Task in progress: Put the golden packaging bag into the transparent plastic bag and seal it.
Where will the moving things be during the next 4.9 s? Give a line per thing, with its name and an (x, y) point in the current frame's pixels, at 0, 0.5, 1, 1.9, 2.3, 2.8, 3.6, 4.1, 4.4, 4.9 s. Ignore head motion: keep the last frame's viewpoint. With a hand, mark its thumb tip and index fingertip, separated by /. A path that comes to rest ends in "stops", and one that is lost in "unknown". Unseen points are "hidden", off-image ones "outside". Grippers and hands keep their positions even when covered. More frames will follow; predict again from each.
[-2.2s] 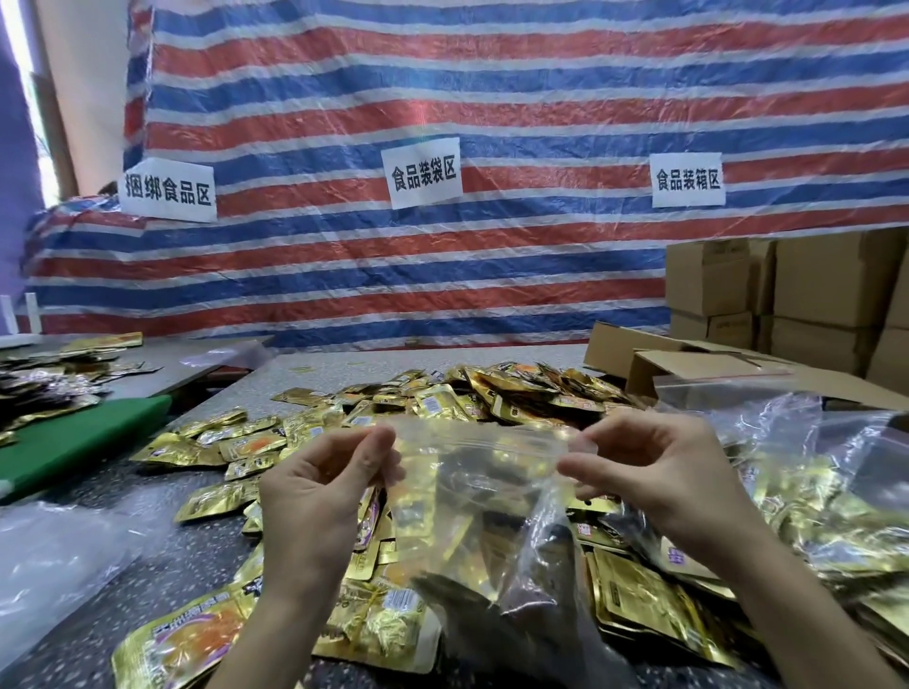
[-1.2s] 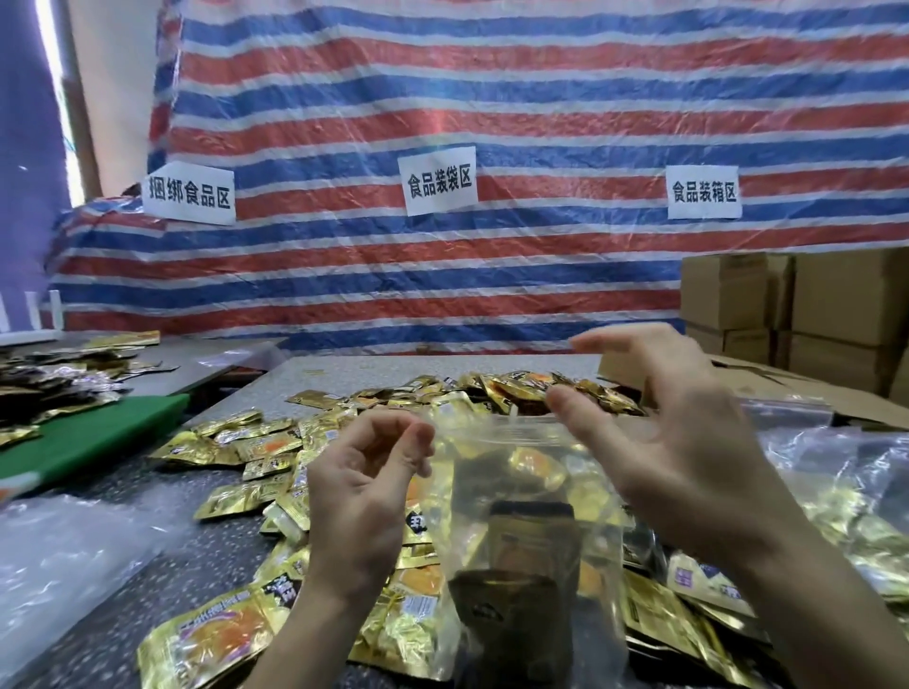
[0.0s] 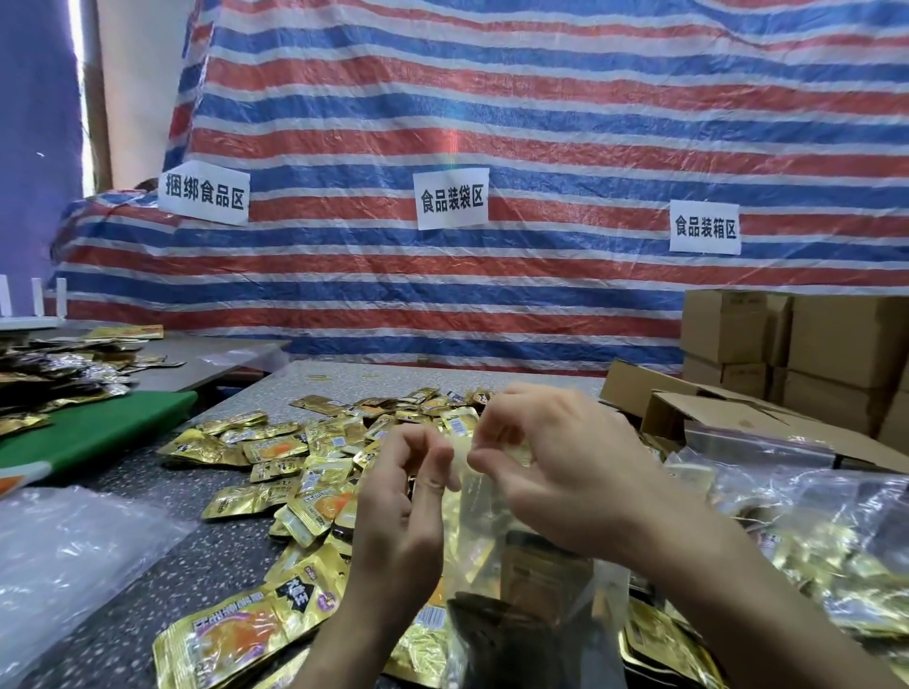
clear zip bag filled with gold packets: (537, 590) (540, 591) (543, 581) (546, 574) (552, 576) (559, 578) (641, 528) (754, 502) (736, 504) (736, 504)
left hand: (446, 442)/(458, 462) (470, 454)/(484, 464) (470, 457)/(478, 470) (457, 452)/(468, 464) (451, 450)/(462, 458) (441, 447)/(451, 455) (474, 467)/(476, 436) (515, 495)/(524, 496) (520, 509)/(540, 507) (461, 476)/(453, 453)
right hand: (464, 443)/(475, 451) (487, 455)/(489, 459) (509, 464)/(509, 464) (585, 478)/(585, 480) (620, 482)/(625, 481) (647, 495)/(675, 494) (619, 534)/(625, 536) (750, 511)/(741, 536) (592, 475)/(595, 524) (563, 542)/(551, 519)

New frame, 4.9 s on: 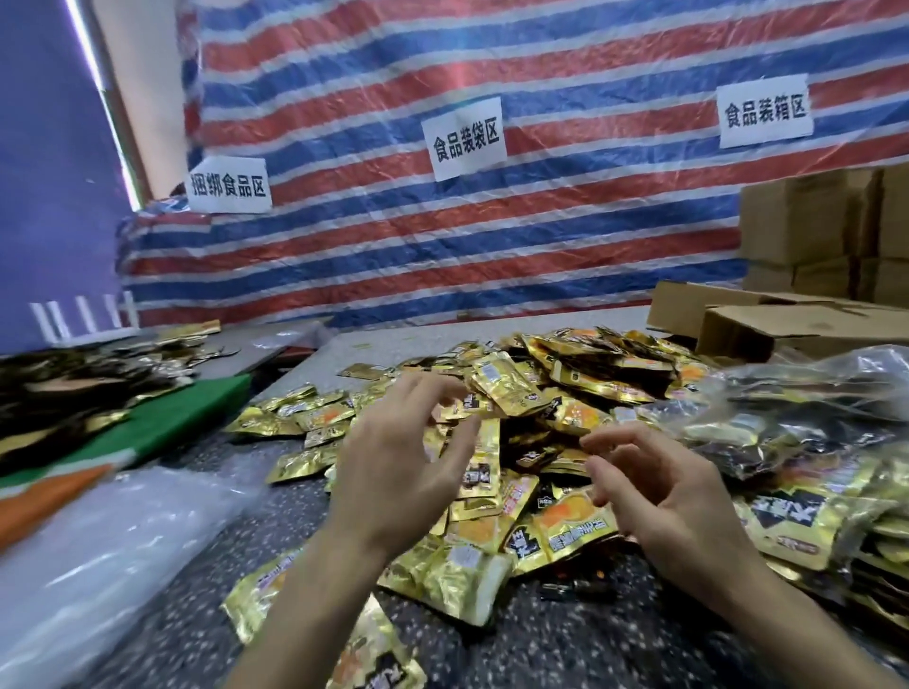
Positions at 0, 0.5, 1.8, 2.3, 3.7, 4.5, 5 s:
clear zip bag: hidden (96, 555) (159, 546) (560, 482) (567, 528) (495, 489) (518, 451)
bundle of gold snack packets: (560, 528) (560, 528) (560, 528) (560, 528) (560, 528) (576, 517) (633, 443)
left hand: (475, 414)/(468, 393) (205, 534)/(193, 539) (178, 415)/(166, 396) (608, 476)/(608, 441) (512, 458)/(505, 488) (490, 442)/(481, 399) (498, 450)/(471, 395)
right hand: (591, 470)/(579, 448) (587, 478)/(570, 452) (586, 465)/(581, 464) (600, 442)/(585, 489) (624, 467)/(653, 498) (601, 524)/(549, 492) (669, 401)/(660, 406)

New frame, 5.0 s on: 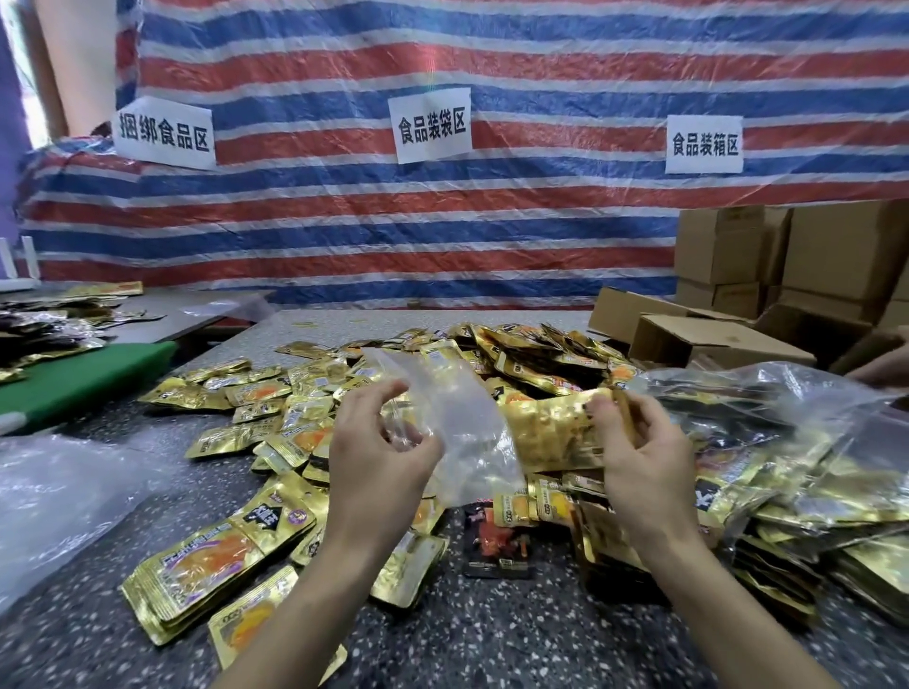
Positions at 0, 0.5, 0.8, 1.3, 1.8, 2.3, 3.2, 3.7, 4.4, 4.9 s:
clear zip bag: (457, 430) (468, 470) (494, 546) (490, 535) (500, 556) (500, 531) (504, 520) (504, 501) (506, 455) (489, 452)
bundle of gold snack packets: (565, 430) (552, 399) (523, 444) (549, 442) (534, 462) (531, 440) (523, 488) (508, 527) (503, 550) (482, 532)
left hand: (438, 430)/(416, 375) (488, 475)/(464, 390) (536, 498)/(500, 415) (491, 499)/(500, 405) (514, 536)/(513, 421) (470, 471)/(473, 424) (449, 437)/(495, 426) (417, 442)/(474, 410) (446, 345)/(480, 296) (386, 604)/(434, 510)
right hand: (601, 393)/(593, 397) (581, 415)/(584, 415) (543, 429)/(536, 423) (563, 411)/(538, 414) (542, 423)/(536, 428) (506, 479)/(526, 440) (553, 504)/(530, 455) (584, 431)/(546, 429) (585, 349)/(541, 350) (575, 420)/(528, 380)

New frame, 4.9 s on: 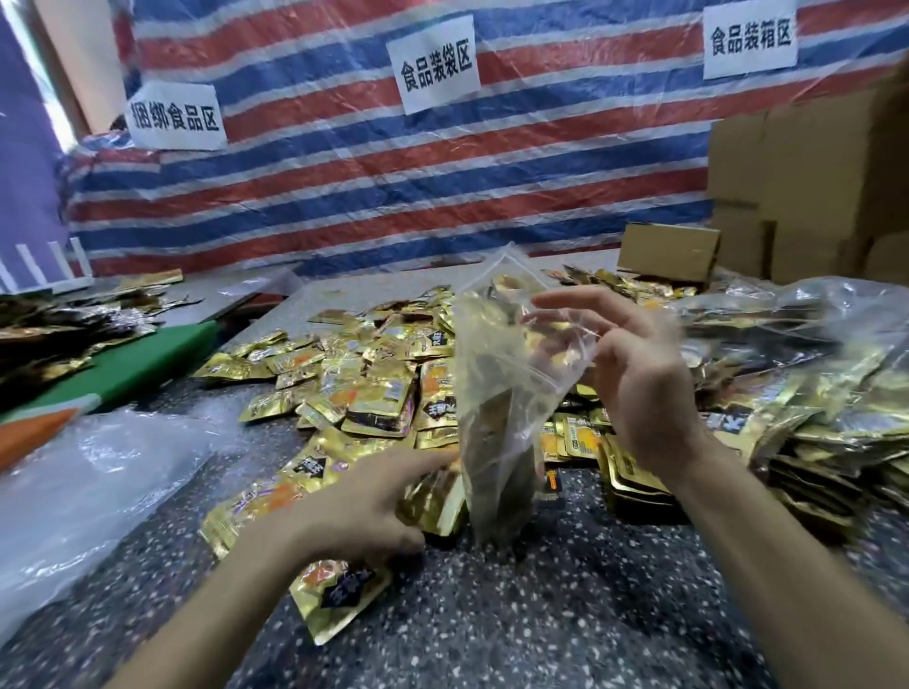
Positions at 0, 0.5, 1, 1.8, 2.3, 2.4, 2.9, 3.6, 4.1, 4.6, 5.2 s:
clear zip bag: (507, 391) (510, 391) (519, 400) (527, 393) (534, 404) (535, 400) (523, 395) (534, 379) (514, 400) (505, 404) (505, 402)
bundle of gold snack packets: (500, 462) (509, 468) (520, 463) (546, 471) (537, 462) (536, 459) (521, 448) (505, 458) (487, 457) (481, 460) (475, 462)
bundle of gold snack packets: (429, 497) (369, 300) (596, 145) (547, 391) (540, 383) (535, 378) (518, 363) (500, 366) (445, 364) (424, 377) (412, 380)
left hand: (426, 534)/(464, 452) (376, 336)/(364, 279) (536, 269)/(525, 137) (496, 362)/(462, 356) (473, 319)/(471, 302) (479, 319)/(476, 285) (469, 325)/(467, 326) (419, 302)/(435, 317) (417, 300)/(430, 308) (416, 310)/(420, 314) (424, 311)/(431, 311)
right hand: (591, 352)/(540, 317) (577, 361)/(560, 359) (590, 339)/(574, 335) (562, 307)/(552, 255) (606, 274)/(568, 263) (597, 294)/(573, 293) (598, 307)/(588, 302) (651, 239)/(665, 214) (422, 302)/(418, 303) (411, 311)/(424, 316) (420, 319)/(437, 317)

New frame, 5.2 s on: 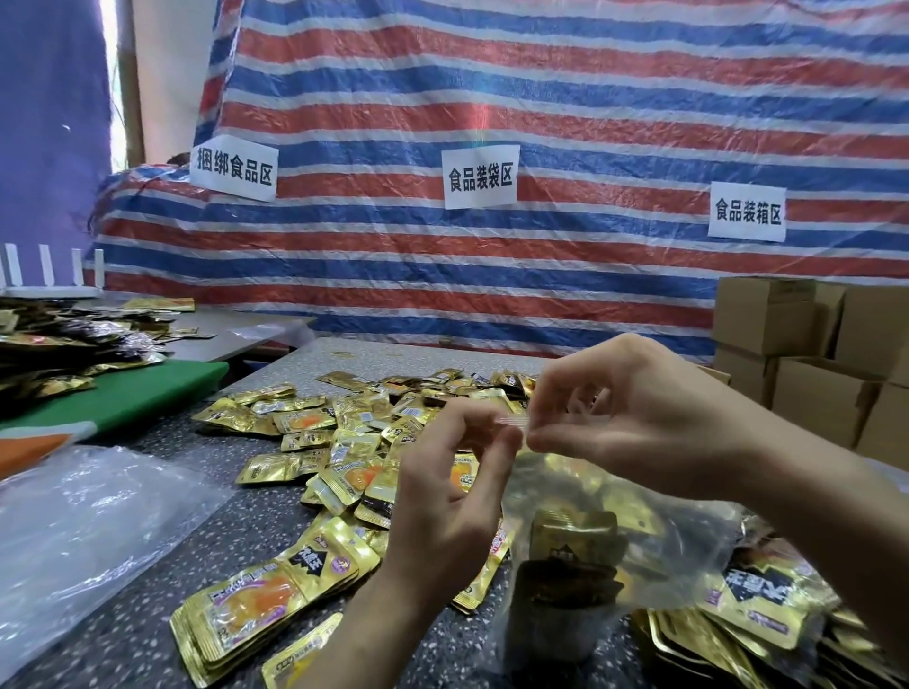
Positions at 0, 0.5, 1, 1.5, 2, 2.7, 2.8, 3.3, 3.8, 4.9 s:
clear zip bag: (596, 547) (599, 553) (591, 557) (554, 529) (540, 524) (571, 544) (568, 541) (555, 550) (556, 545) (613, 557)
bundle of gold snack packets: (560, 611) (557, 615) (549, 606) (498, 596) (495, 597) (526, 606) (525, 604) (541, 630) (555, 632) (586, 626)
bundle of gold snack packets: (574, 537) (576, 541) (576, 543) (533, 536) (520, 532) (546, 544) (545, 541) (553, 572) (556, 572) (595, 564)
left hand: (512, 429)/(522, 431) (519, 427)/(522, 431) (513, 428)/(520, 432) (472, 400)/(479, 407) (448, 389)/(459, 400) (662, 416)/(639, 414) (645, 415)/(633, 418) (640, 430)/(611, 441) (618, 423)/(598, 443) (690, 418)/(655, 432)
right hand: (516, 440)/(531, 441) (538, 433)/(546, 439) (526, 432)/(532, 439) (623, 470)/(625, 462) (669, 467)/(644, 453) (633, 419)/(629, 428) (630, 421)/(626, 428) (623, 429)/(624, 436) (623, 419)/(628, 432) (648, 412)/(656, 425)

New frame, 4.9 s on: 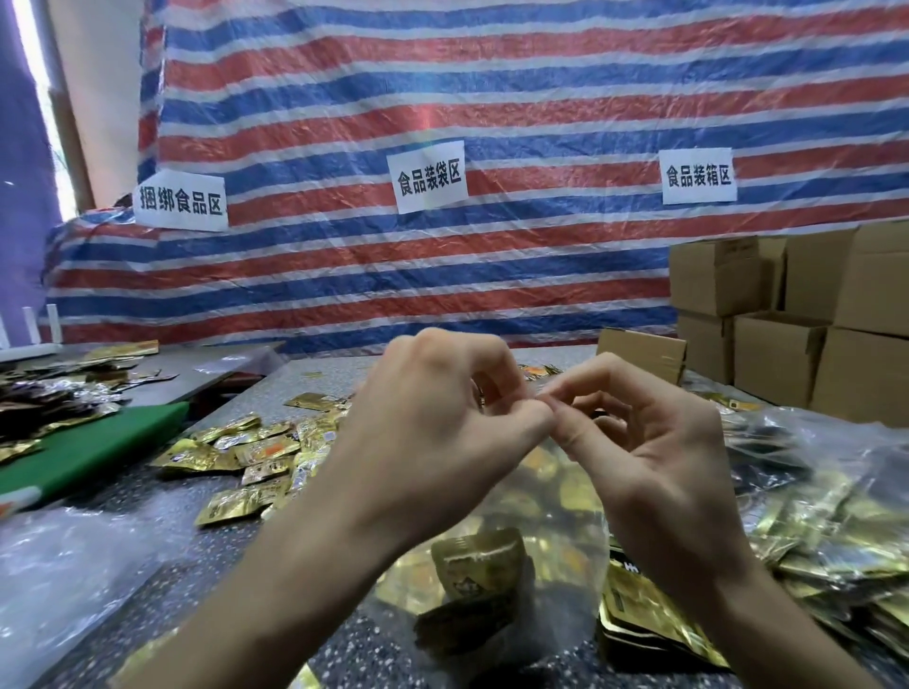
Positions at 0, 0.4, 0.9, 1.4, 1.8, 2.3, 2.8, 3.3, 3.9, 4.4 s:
clear zip bag: (497, 554) (502, 558) (509, 538) (517, 537) (517, 532) (515, 528) (516, 528) (559, 525) (552, 541) (565, 583)
bundle of gold snack packets: (469, 629) (480, 638) (484, 635) (479, 624) (486, 628) (487, 627) (487, 627) (563, 628) (539, 640) (526, 675)
bundle of gold snack packets: (480, 564) (488, 572) (499, 573) (492, 555) (498, 556) (500, 555) (499, 551) (576, 548) (552, 566) (550, 599)
left hand: (555, 404)/(533, 421) (541, 429)/(512, 453) (484, 473)/(460, 498) (445, 474)/(413, 504) (429, 479)/(385, 513) (400, 490)/(376, 528) (390, 470)/(385, 516) (385, 549)/(410, 463) (443, 509)/(436, 477) (463, 475)/(453, 454)
right hand: (531, 402)/(537, 413) (547, 409)/(549, 420) (561, 410)/(561, 416) (580, 396)/(577, 407) (594, 397)/(588, 405) (598, 396)/(593, 405) (596, 395)/(592, 401) (647, 383)/(635, 396) (652, 412)/(636, 405) (618, 571)/(597, 491)

